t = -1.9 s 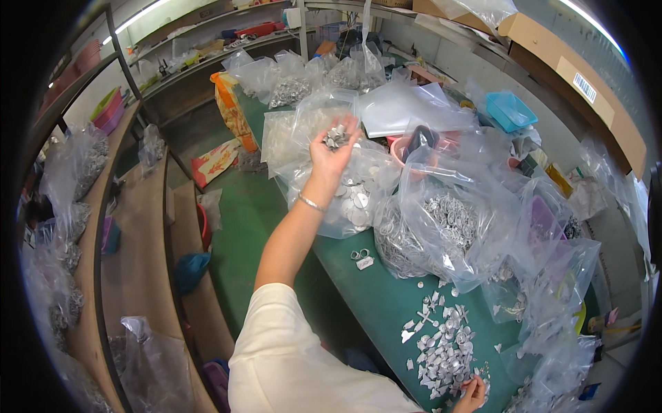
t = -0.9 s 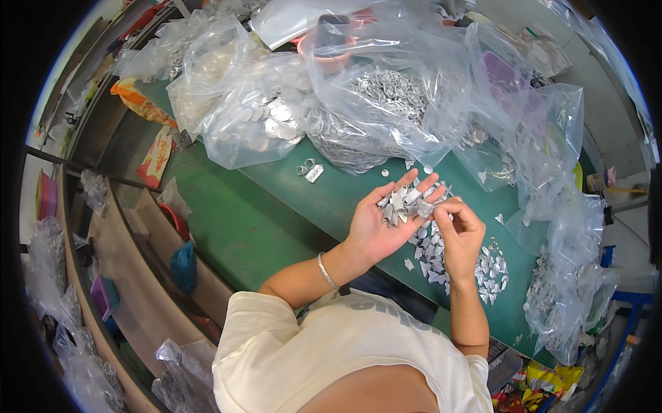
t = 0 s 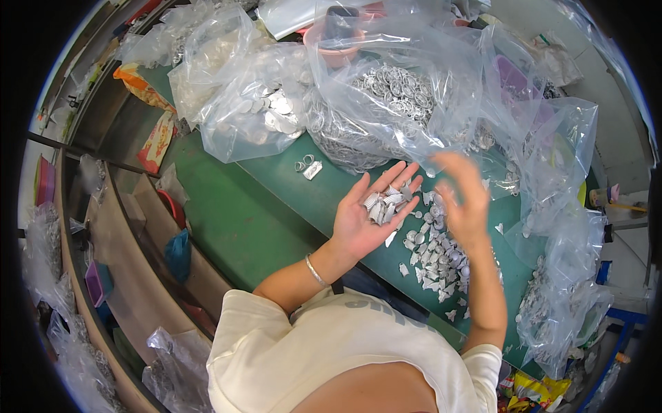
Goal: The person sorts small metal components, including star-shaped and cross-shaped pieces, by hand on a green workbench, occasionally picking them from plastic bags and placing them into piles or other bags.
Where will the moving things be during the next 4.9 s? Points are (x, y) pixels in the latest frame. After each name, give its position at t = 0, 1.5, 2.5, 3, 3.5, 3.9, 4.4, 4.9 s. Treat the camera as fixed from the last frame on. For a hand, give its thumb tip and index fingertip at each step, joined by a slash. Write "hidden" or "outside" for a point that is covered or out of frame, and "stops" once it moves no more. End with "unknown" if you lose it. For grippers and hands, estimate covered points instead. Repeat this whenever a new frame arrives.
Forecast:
handful of mixed silver metal pieces: (386, 204) (379, 215) (361, 234) (202, 59) hidden hidden hidden hidden
left hand: (369, 174)/(400, 163) (381, 194)/(390, 199) (376, 213)/(383, 214) (194, 48)/(201, 42) (280, 58)/(281, 46) (395, 227)/(398, 216) (396, 216)/(400, 210) (401, 226)/(396, 221)
right hand: (436, 183)/(440, 162) (454, 201)/(446, 200) (514, 79)/(529, 70) (468, 218)/(467, 202) (441, 252)/(441, 240) (444, 265)/(448, 256) (442, 258)/(441, 249) (438, 224)/(441, 222)

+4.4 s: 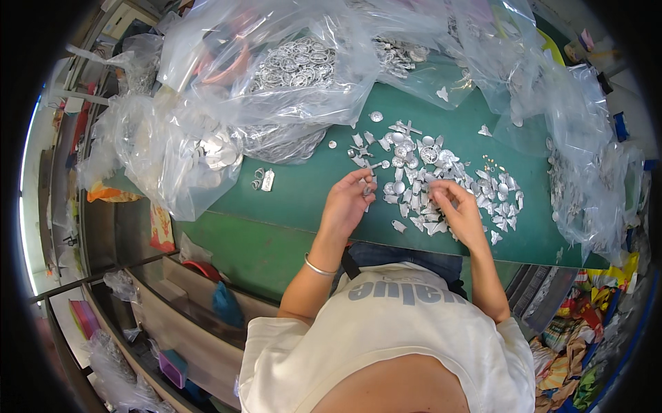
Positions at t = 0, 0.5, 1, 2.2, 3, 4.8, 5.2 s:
handful of small silver metal pieces: (367, 188) (360, 184) hidden (404, 192) hidden (396, 184) (408, 197)
left hand: (366, 179)/(368, 171) (378, 185)/(372, 182) (394, 184)/(402, 189) (409, 177)/(417, 175) (403, 200)/(407, 188) (403, 172)/(410, 174) (418, 202)/(424, 190)
right hand: (435, 195)/(430, 186) (413, 163)/(415, 160) (443, 182)/(448, 168) (434, 172)/(439, 169) (458, 167)/(453, 171) (450, 206)/(461, 200) (476, 180)/(479, 199)

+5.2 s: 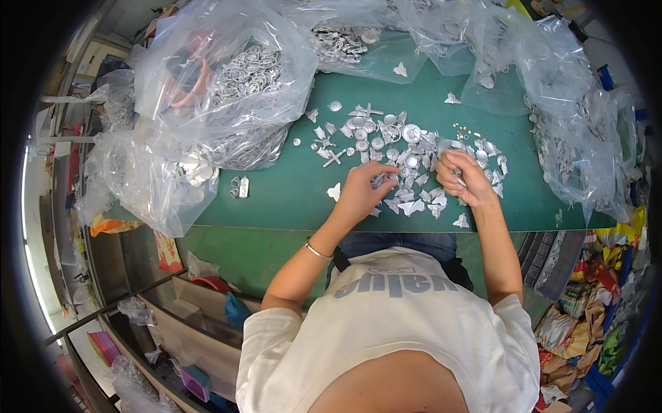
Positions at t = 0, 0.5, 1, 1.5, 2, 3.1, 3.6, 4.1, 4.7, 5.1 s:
handful of small silver metal pieces: (381, 181) (382, 171) (364, 177) (375, 190) (385, 203) (399, 192) (331, 173) (233, 223) (142, 171) hidden
left hand: (392, 184)/(396, 171) (395, 177)/(390, 174) (363, 149)/(377, 152) (399, 171)/(414, 173) (393, 182)/(397, 171) (398, 164)/(411, 166) (321, 150)/(334, 148) (212, 214)/(219, 208) (131, 167)/(134, 165) (120, 163)/(123, 162)
right hand: (447, 151)/(454, 171) (417, 184)/(426, 173) (466, 125)/(458, 138) (396, 194)/(397, 190) (425, 163)/(429, 156) (417, 168)/(413, 160) (404, 160)/(399, 157) (375, 204)/(369, 204) (359, 214)/(358, 209) (358, 227)/(360, 220)

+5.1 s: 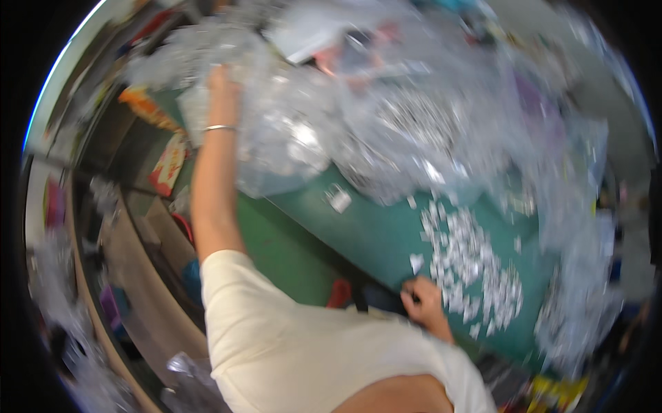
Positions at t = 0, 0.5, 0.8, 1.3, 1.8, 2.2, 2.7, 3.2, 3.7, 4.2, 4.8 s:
left hand: (224, 65)/(227, 67) (441, 261)/(450, 248) (453, 233)/(462, 219) (456, 224)/(464, 214) (461, 252)/(470, 246) (456, 250)/(466, 240) (437, 249)/(448, 240) (437, 282)/(449, 266) (454, 276)/(459, 265) (451, 298)/(455, 290) (463, 275)/(467, 280)
right hand: (402, 294)/(407, 290) (476, 278)/(477, 277) (486, 264)/(493, 253) (489, 241)/(491, 238) (480, 269)/(489, 264) (490, 275)/(497, 274) (488, 283)/(490, 277) (458, 304)/(467, 294) (459, 299)/(467, 296) (461, 287)/(473, 279) (469, 283)/(477, 279)

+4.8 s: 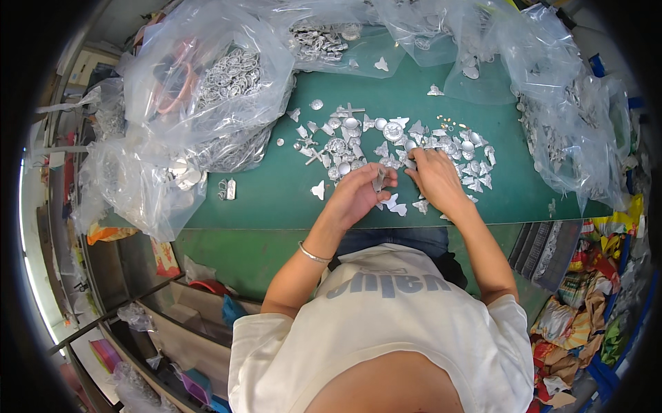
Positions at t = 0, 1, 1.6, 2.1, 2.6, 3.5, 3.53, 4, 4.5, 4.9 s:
handful of flat pointed silver pieces: (380, 180) (395, 183) (406, 175) (415, 168) (423, 180) (432, 181) (426, 181) (432, 192) (421, 201) (423, 202)
left hand: (378, 170)/(388, 171) (399, 164)/(410, 168) (436, 178)/(431, 170) (412, 151)/(417, 159) (441, 183)/(439, 178) (441, 159)/(449, 170) (436, 159)/(444, 171) (434, 163)/(453, 172) (435, 173)/(442, 188) (436, 179)/(446, 182)
right hand: (410, 169)/(414, 159) (459, 135)/(444, 136) (459, 158)/(461, 148) (515, 156)/(506, 169) (464, 186)/(466, 179) (502, 160)/(493, 164) (504, 159)/(494, 161) (435, 179)/(437, 177) (460, 148)/(461, 141) (459, 143)/(463, 136)

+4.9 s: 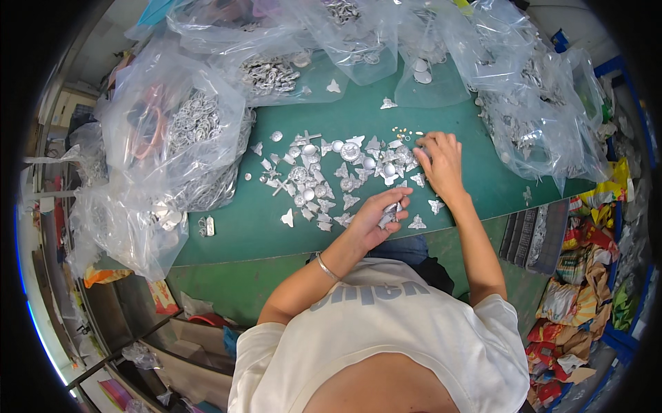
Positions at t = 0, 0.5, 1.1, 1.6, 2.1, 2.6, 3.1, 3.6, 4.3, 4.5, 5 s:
handful of flat pointed silver pieces: (390, 215) (385, 215) (387, 213) (336, 240) (311, 245) (301, 249) (295, 242) (288, 234) (323, 244) (318, 236) (312, 233)
left hand: (399, 190)/(410, 191) (394, 193)/(404, 192) (384, 183)/(400, 187) (343, 225)/(351, 221) (325, 235)/(327, 231) (310, 237)/(308, 232) (319, 214)/(316, 206) (278, 215)/(293, 219) (311, 215)/(326, 214) (303, 217)/(318, 207) (298, 214)/(315, 204)
right hand: (419, 150)/(422, 143) (427, 156)/(424, 149) (401, 192)/(394, 186) (410, 176)/(407, 162) (374, 213)/(361, 205) (370, 211)/(362, 202) (333, 174)/(334, 165) (325, 201)/(323, 193) (315, 234)/(311, 225) (330, 219)/(330, 205) (314, 212)/(311, 203)

